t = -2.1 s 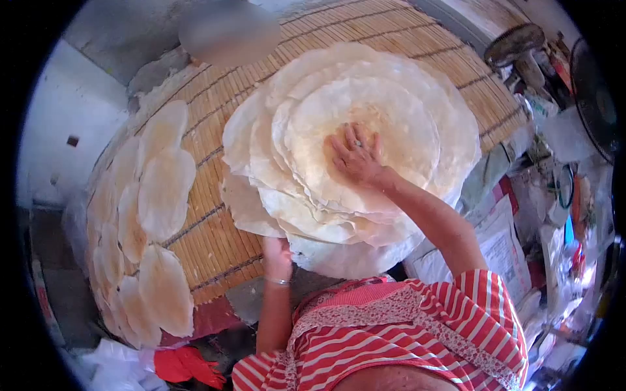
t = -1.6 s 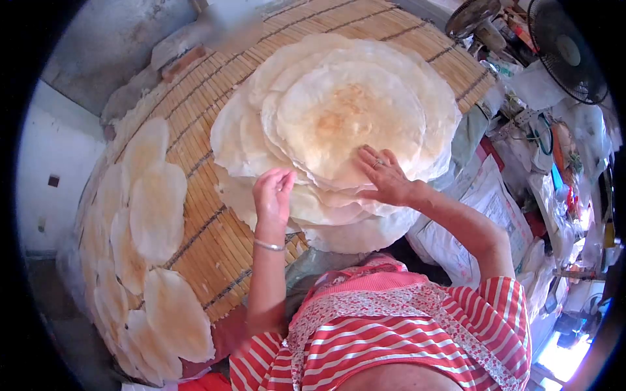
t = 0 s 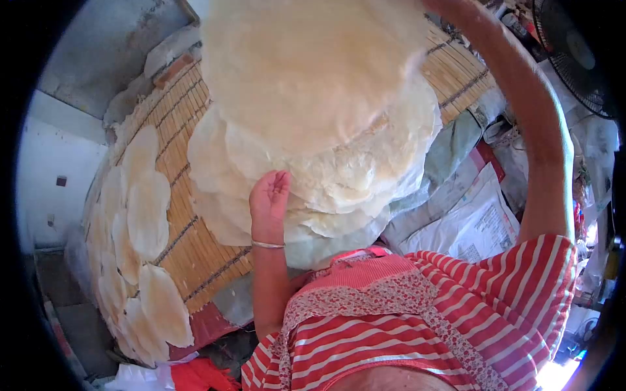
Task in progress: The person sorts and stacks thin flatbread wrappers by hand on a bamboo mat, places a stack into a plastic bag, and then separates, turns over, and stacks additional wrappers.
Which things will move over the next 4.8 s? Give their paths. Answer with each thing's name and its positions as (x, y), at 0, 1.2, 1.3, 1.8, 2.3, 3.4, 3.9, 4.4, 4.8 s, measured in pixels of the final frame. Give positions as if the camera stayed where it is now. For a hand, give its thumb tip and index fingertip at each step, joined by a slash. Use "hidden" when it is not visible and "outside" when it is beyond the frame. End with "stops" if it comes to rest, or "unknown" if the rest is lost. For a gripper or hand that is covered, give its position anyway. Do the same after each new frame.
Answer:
small stack of round wrappers: hidden (362, 107) (366, 106) (383, 80) (457, 46) (355, 111) (381, 125) (384, 130) (385, 147)

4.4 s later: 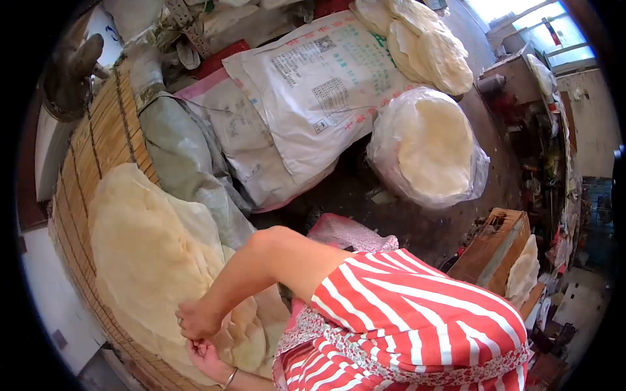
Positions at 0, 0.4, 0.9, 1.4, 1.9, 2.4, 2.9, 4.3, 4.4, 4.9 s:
thick stack of round wrappers: (433, 147) (433, 147) (433, 147) (438, 143) (430, 144) (441, 143) (428, 147) (454, 130) (455, 127) (444, 139)
clear plastic bag: (425, 149) (425, 149) (425, 149) (426, 150) (420, 151) (429, 150) (422, 151) (434, 136) (426, 138) (437, 141)
left hand: (199, 343)/(195, 337) (183, 352)/(180, 336) (269, 271)/(261, 260) (408, 137)/(408, 117) (391, 103)/(389, 91) (395, 107)/(401, 94) (403, 177)/(394, 154) (416, 140)/(400, 123) (416, 141)/(401, 124) (413, 154)/(401, 138)
right hand: (203, 333)/(197, 328) (203, 342)/(197, 338) (395, 185)/(391, 181) (464, 128)/(465, 120) (453, 101)/(448, 98) (473, 165)/(477, 153) (448, 201)/(450, 194) (442, 89)/(440, 89) (437, 94)/(436, 95) (465, 151)/(463, 149)

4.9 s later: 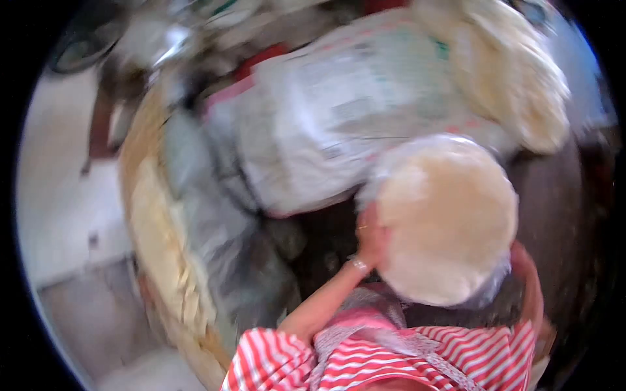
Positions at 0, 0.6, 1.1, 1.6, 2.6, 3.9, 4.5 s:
small stack of round wrappers: (156, 231) (156, 231) (162, 241) (140, 230) (159, 241) (143, 231) (112, 210)
thick stack of round wrappers: (445, 225) (369, 285) hidden hidden hidden hidden hidden
clear plastic bag: (438, 221) (361, 287) hidden hidden hidden hidden hidden
left hand: (389, 228)/(376, 203) (177, 288)/(176, 284) (161, 306)/(161, 304) (162, 308)/(162, 305) (159, 300)/(160, 300) (159, 288)/(158, 287) (158, 281)/(159, 282)
right hand: (501, 239)/(503, 233) (308, 294)/(309, 286) (171, 300)/(158, 290) (110, 264)/(112, 262) (159, 293)/(153, 290) (127, 263)/(126, 265) (78, 245)/(75, 240)

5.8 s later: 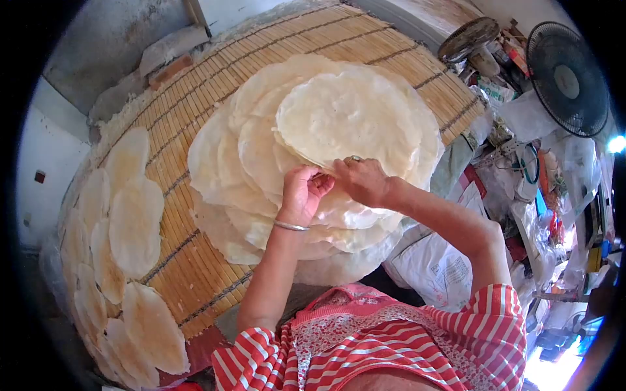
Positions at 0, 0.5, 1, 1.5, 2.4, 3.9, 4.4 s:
small stack of round wrappers: (347, 122) (420, 41) (350, 121) (337, 151) (284, 70) (394, 48) (293, 136)
left hand: (313, 167)/(319, 165) (309, 169)/(297, 163) (288, 207)/(287, 204) (307, 206)/(311, 204) (249, 183)/(246, 181) (241, 193)/(242, 191) (256, 192)/(264, 191)
right hand: (345, 182)/(345, 173) (461, 15)/(460, 14) (362, 177)/(352, 171) (353, 216)/(349, 208) (287, 110)/(280, 101) (336, 19)/(336, 14) (289, 191)/(290, 183)

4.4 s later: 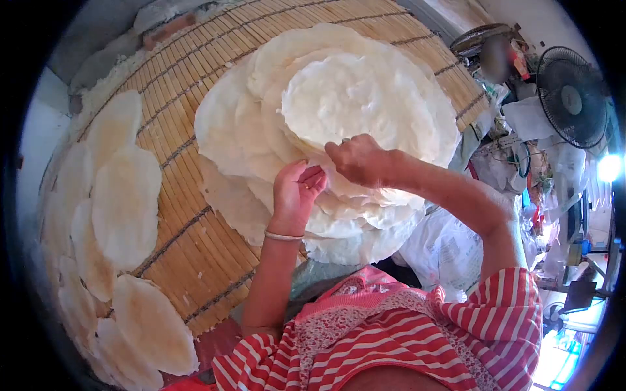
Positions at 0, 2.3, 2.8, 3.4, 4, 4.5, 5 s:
small stack of round wrappers: (352, 106) (444, 324) (466, 340) hidden hidden hidden hidden
thin bunch of pale wrappers: hidden hidden hidden (400, 127) (338, 89) (322, 1) (360, 51)
left hand: (299, 163)/(307, 162) (438, 310)/(436, 304) (457, 275)/(455, 269) (366, 197)/(365, 195) (327, 83)/(315, 70) (357, 32)/(351, 30) (390, 71)/(379, 66)
right hand: (341, 164)/(342, 156) (425, 350)/(423, 350) (476, 324)/(478, 321) (408, 130)/(413, 124) (396, 123)/(392, 110) (389, 73)/(388, 70) (390, 57)/(390, 60)

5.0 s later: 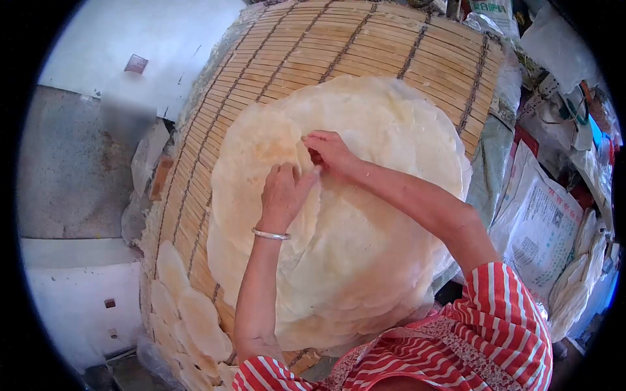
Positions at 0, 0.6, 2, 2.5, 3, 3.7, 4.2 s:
thin bunch of pale wrappers: (262, 181) (232, 184) (394, 237) (314, 305) (391, 254) (246, 382) outside
single thin flatbread wrapper: hidden hidden hidden hidden (402, 258) (336, 308) (326, 336)
left hand: (307, 177)/(295, 177) (211, 187)/(210, 187) (430, 235)/(426, 222) (286, 319)/(278, 305) (392, 257)/(393, 244) outside outside
right hand: (304, 143)/(306, 148) (305, 156)/(310, 161) (429, 258)/(422, 244) (426, 248)/(413, 242) (419, 242)/(420, 244) (388, 257)/(397, 259) (344, 300)/(351, 296)

